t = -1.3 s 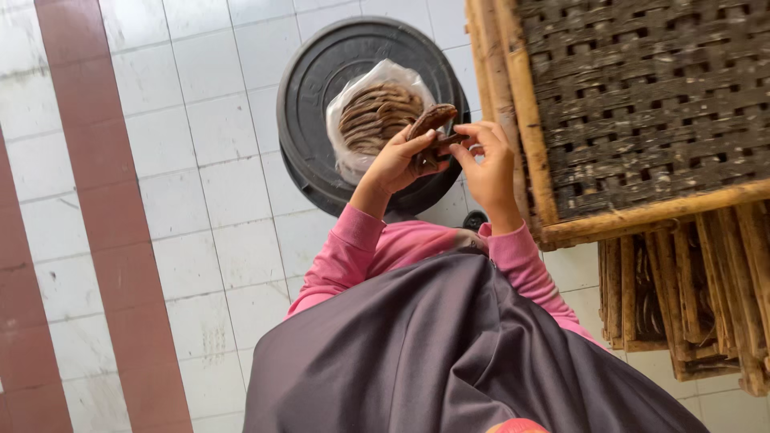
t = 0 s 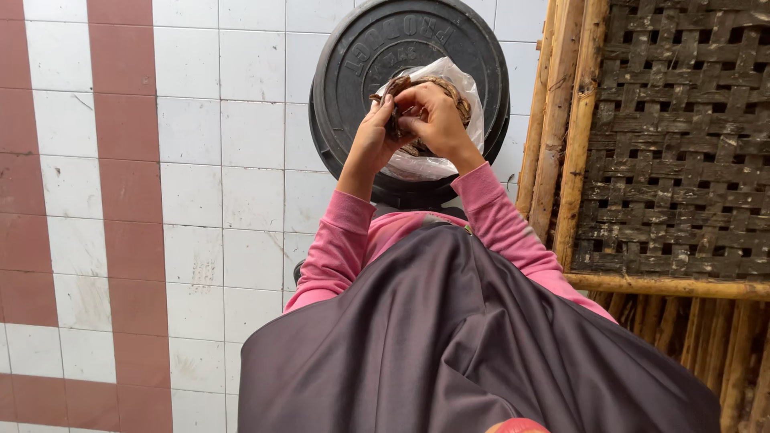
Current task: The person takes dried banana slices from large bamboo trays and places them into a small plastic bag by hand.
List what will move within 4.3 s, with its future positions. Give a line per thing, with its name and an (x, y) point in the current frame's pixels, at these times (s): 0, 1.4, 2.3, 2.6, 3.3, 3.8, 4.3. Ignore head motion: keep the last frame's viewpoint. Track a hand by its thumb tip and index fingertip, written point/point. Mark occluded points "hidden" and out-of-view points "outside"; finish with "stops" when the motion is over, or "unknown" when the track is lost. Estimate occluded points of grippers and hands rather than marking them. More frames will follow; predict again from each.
bunch of dark dried banana slices: (395, 106) (365, 96) (377, 113) (382, 107) (353, 105) (372, 118) (365, 119)
left hand: (386, 99)/(398, 90) (379, 103)/(377, 86) (385, 134)/(368, 111) (389, 124)/(387, 108) (394, 121)/(350, 103) (383, 145)/(367, 113) (393, 133)/(361, 110)
right hand: (404, 124)/(401, 106) (437, 104)/(436, 103) (413, 143)/(415, 135) (412, 110)/(411, 94) (427, 116)/(433, 113) (401, 135)/(407, 128) (401, 138)/(407, 132)

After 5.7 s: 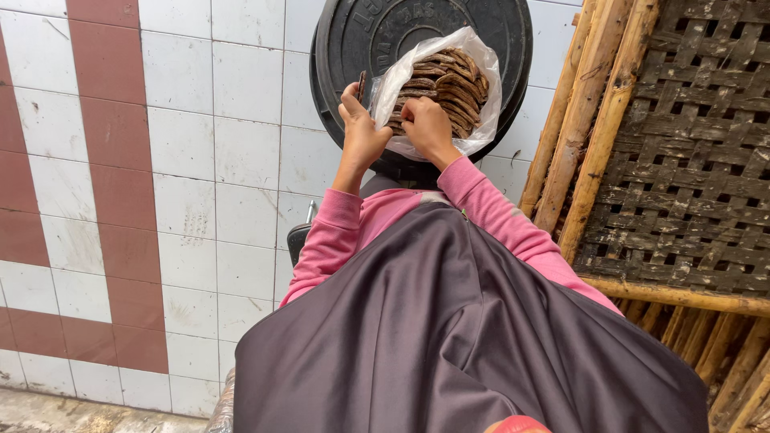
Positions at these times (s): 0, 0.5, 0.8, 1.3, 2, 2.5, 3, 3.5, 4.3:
white plastic bag of banana slices: (437, 94) (441, 97) (434, 97) (436, 97) (432, 134) (399, 132) stops
bunch of dark dried banana slices: (362, 87) (404, 105) (423, 121) hidden hidden hidden hidden hidden hidden
left hand: (383, 126)/(353, 82) (401, 113)/(405, 83) (395, 131)/(355, 89) (384, 141)/(359, 93) (428, 132)/(415, 73) (527, 232)/(552, 210) (717, 244)/(751, 230) outside outside
right hand: (403, 122)/(406, 117) (422, 90)/(419, 88) (429, 114)/(431, 109) (401, 132)/(405, 131) (384, 159)/(392, 152) (510, 236)/(520, 235) (679, 311)/(684, 309) outside outside

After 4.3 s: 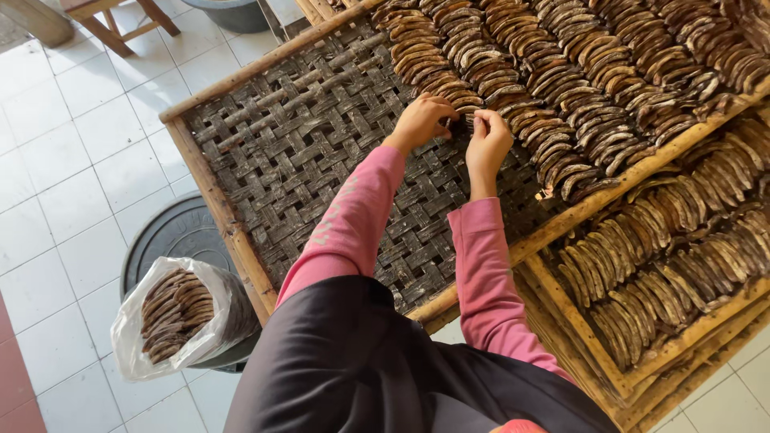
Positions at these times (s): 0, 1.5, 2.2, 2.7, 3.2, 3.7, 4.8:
white plastic bag of banana slices: (180, 316) (180, 316) (180, 316) (222, 269) (226, 267) stops
small stack of dried banana slices: (472, 118) (495, 120) (234, 326) (178, 316) hidden hidden hidden
curved dried banana slice: (455, 108) (358, 133) (115, 279) (153, 312) (175, 294) (144, 307) (206, 381)
left hand: (448, 138)/(457, 115) (341, 163)/(348, 149) (112, 318)/(115, 305) (203, 308)/(157, 318) (206, 319)/(178, 302) (141, 331)/(143, 320) (226, 397)/(220, 398)
right hand: (479, 116)/(478, 113) (497, 119)/(498, 114) (264, 306)/(262, 301) (194, 301)/(193, 297) (198, 311)/(194, 307) (217, 313)/(209, 310) (196, 355)/(191, 352)

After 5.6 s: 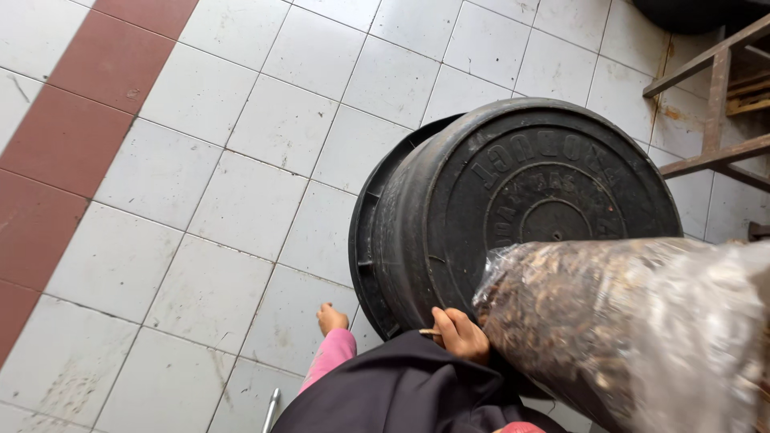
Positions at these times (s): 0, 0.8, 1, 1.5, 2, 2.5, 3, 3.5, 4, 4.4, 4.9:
white plastic bag of banana slices: (638, 331) (638, 331) (638, 331) (638, 331) (638, 331) (638, 331) (619, 313) (649, 329) (676, 346) (738, 383) (738, 383)
curved dried banana slice: hidden hidden hidden (310, 297) (334, 295) hidden hidden hidden hidden hidden hidden
thin dried banana slice: (430, 332) (458, 337) (443, 327) (423, 339) outside (722, 428) (578, 326) hidden hidden hidden hidden
left hand: (342, 314)/(328, 303) (316, 297)/(295, 304) (316, 304)/(298, 306) (286, 290)/(270, 291) (319, 300)/(293, 279) (620, 367)/(543, 303) (555, 348)/(523, 291) (570, 369)/(532, 302) (572, 370)/(534, 304) (609, 342)/(554, 298) (767, 389)/(755, 331)
right hand: (435, 318)/(436, 308) (461, 311)/(463, 306) (446, 304)/(447, 297) (427, 327)/(429, 317) outside outside (576, 329)/(578, 323) (579, 350)/(584, 338) (575, 361)/(585, 353) (603, 360)/(606, 350) (725, 386)/(730, 364)

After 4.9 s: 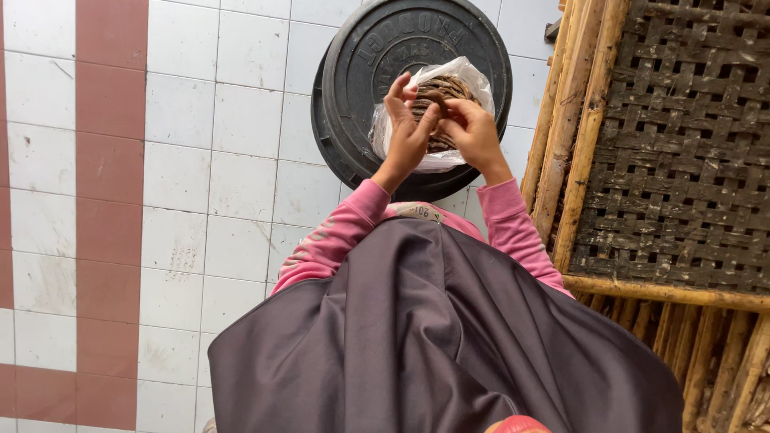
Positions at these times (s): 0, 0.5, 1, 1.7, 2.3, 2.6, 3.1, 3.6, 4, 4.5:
white plastic bag of banana slices: (436, 114) (434, 110) (437, 111) (427, 124) (394, 120) (415, 134) stops
small bunch of dried banana slices: hidden hidden hidden hidden hidden hidden outside outside outside (591, 156)
left hand: (436, 108)/(408, 74) (442, 169)/(457, 148) (439, 186)/(450, 169) (439, 155)/(443, 145) (418, 158)/(421, 151) (428, 147)/(427, 144) (697, 241)/(708, 232) (688, 209)/(692, 196) (697, 211)/(695, 196) (572, 142)/(583, 141)
right hand: (443, 120)/(441, 104) (466, 102)/(455, 109) (443, 154)/(436, 151) (447, 163)/(458, 159) (427, 163)/(441, 154) (551, 204)/(559, 198) outside outside outside (575, 196)/(580, 186)

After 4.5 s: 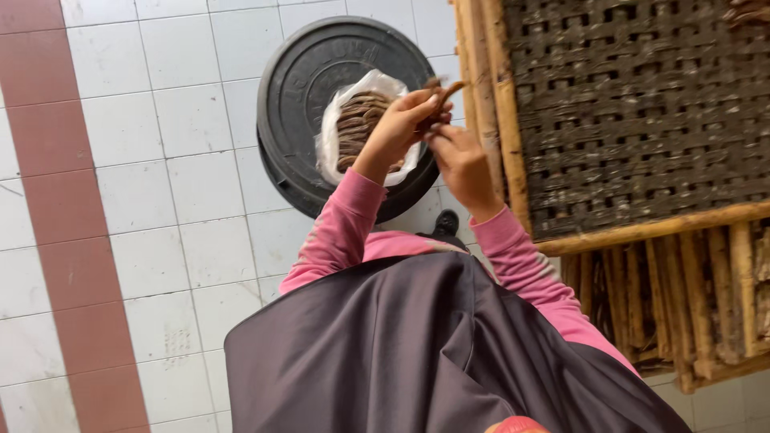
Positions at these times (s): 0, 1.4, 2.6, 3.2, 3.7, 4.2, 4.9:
white plastic bag of banana slices: (365, 127) (342, 112) (334, 113) (351, 122) stops
small bunch of dried banana slices: (438, 103) (372, 123) hidden hidden hidden hidden hidden
left hand: (430, 100)/(443, 97) (374, 128)/(377, 119) (374, 146)/(370, 109) (368, 143)/(371, 122) (604, 20)/outside outside outside
right hand: (431, 142)/(427, 131) (378, 141)/(386, 132) (380, 129)/(394, 118) (487, 121)/(499, 108) (688, 21)/outside outside outside

